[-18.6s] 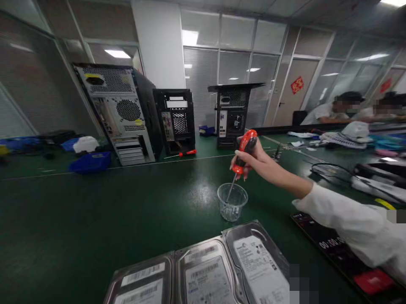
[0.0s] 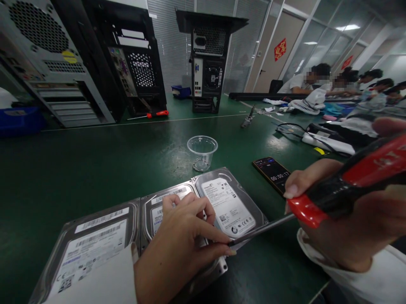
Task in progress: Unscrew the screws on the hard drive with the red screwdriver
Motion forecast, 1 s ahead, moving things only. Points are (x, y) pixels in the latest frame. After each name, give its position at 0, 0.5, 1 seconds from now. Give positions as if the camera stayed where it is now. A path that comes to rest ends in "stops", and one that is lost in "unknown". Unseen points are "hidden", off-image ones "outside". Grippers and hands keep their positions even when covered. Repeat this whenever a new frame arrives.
red and black screwdriver: hidden (319, 189) (306, 188)

